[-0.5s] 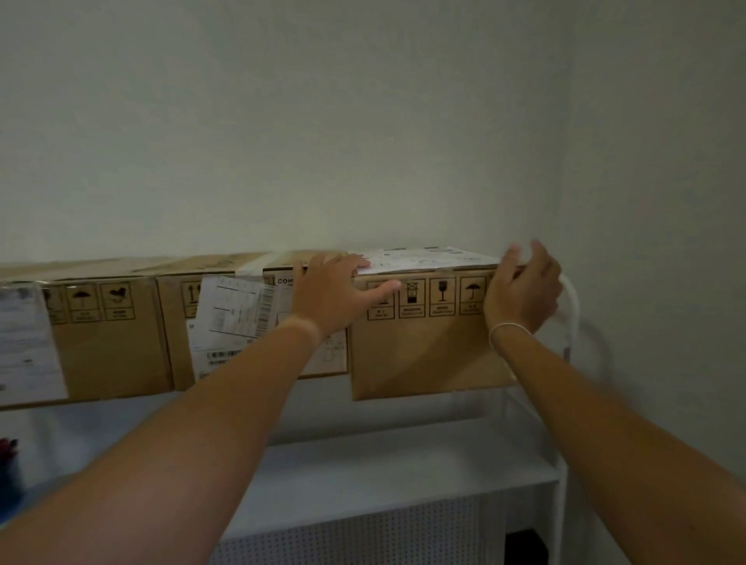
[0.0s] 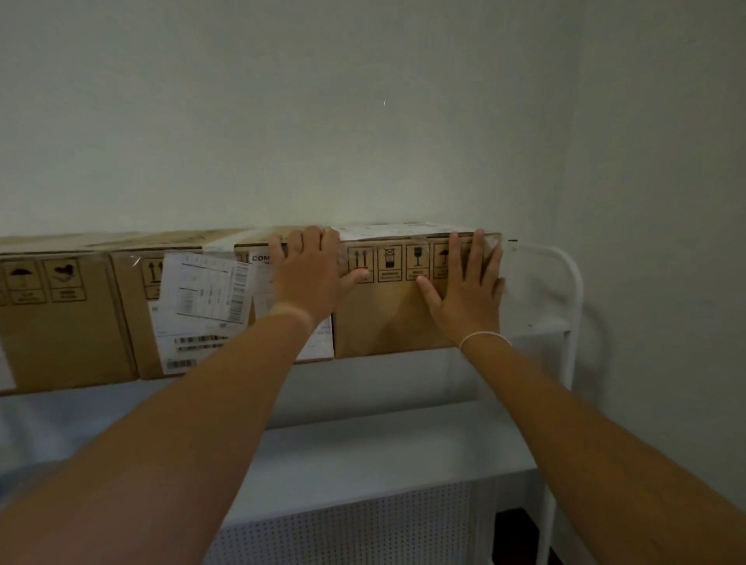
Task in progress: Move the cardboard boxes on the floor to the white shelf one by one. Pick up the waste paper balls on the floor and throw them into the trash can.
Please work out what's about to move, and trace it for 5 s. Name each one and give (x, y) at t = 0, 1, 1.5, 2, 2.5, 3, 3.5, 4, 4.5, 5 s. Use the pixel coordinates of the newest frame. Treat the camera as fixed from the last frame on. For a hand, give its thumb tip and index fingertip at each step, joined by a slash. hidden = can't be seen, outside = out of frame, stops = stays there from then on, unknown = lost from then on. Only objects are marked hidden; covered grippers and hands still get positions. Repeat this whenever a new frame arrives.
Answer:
left hand: (367, 270)/(329, 236) outside outside outside outside outside outside outside outside outside
right hand: (421, 278)/(457, 233) outside outside outside outside outside outside outside outside outside

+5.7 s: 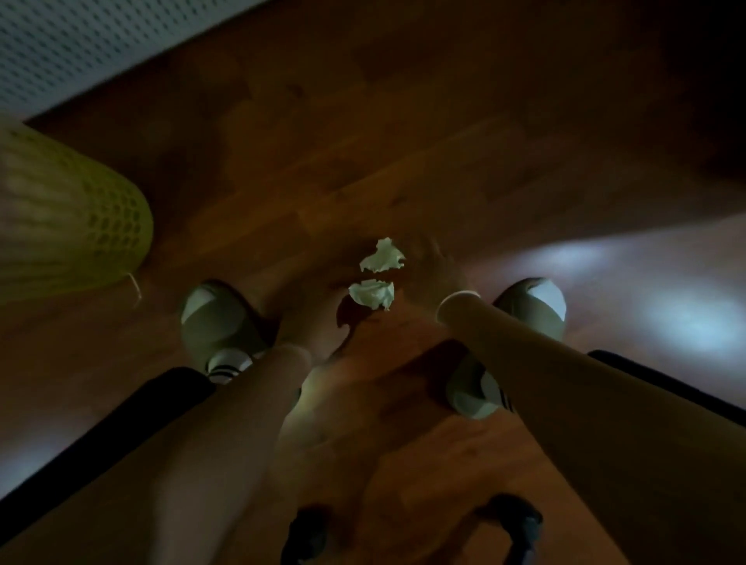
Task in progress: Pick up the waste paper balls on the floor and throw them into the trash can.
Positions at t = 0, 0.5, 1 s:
crumpled white paper ball: (372, 294) (376, 296) (117, 156)
crumpled white paper ball: (382, 256) (403, 268) (254, 160)
left hand: (350, 321)/(349, 285) (370, 305)/(366, 277) (111, 174)/(80, 131)
right hand: (408, 281)/(396, 237) (412, 267)/(408, 250) (209, 154)/(240, 168)

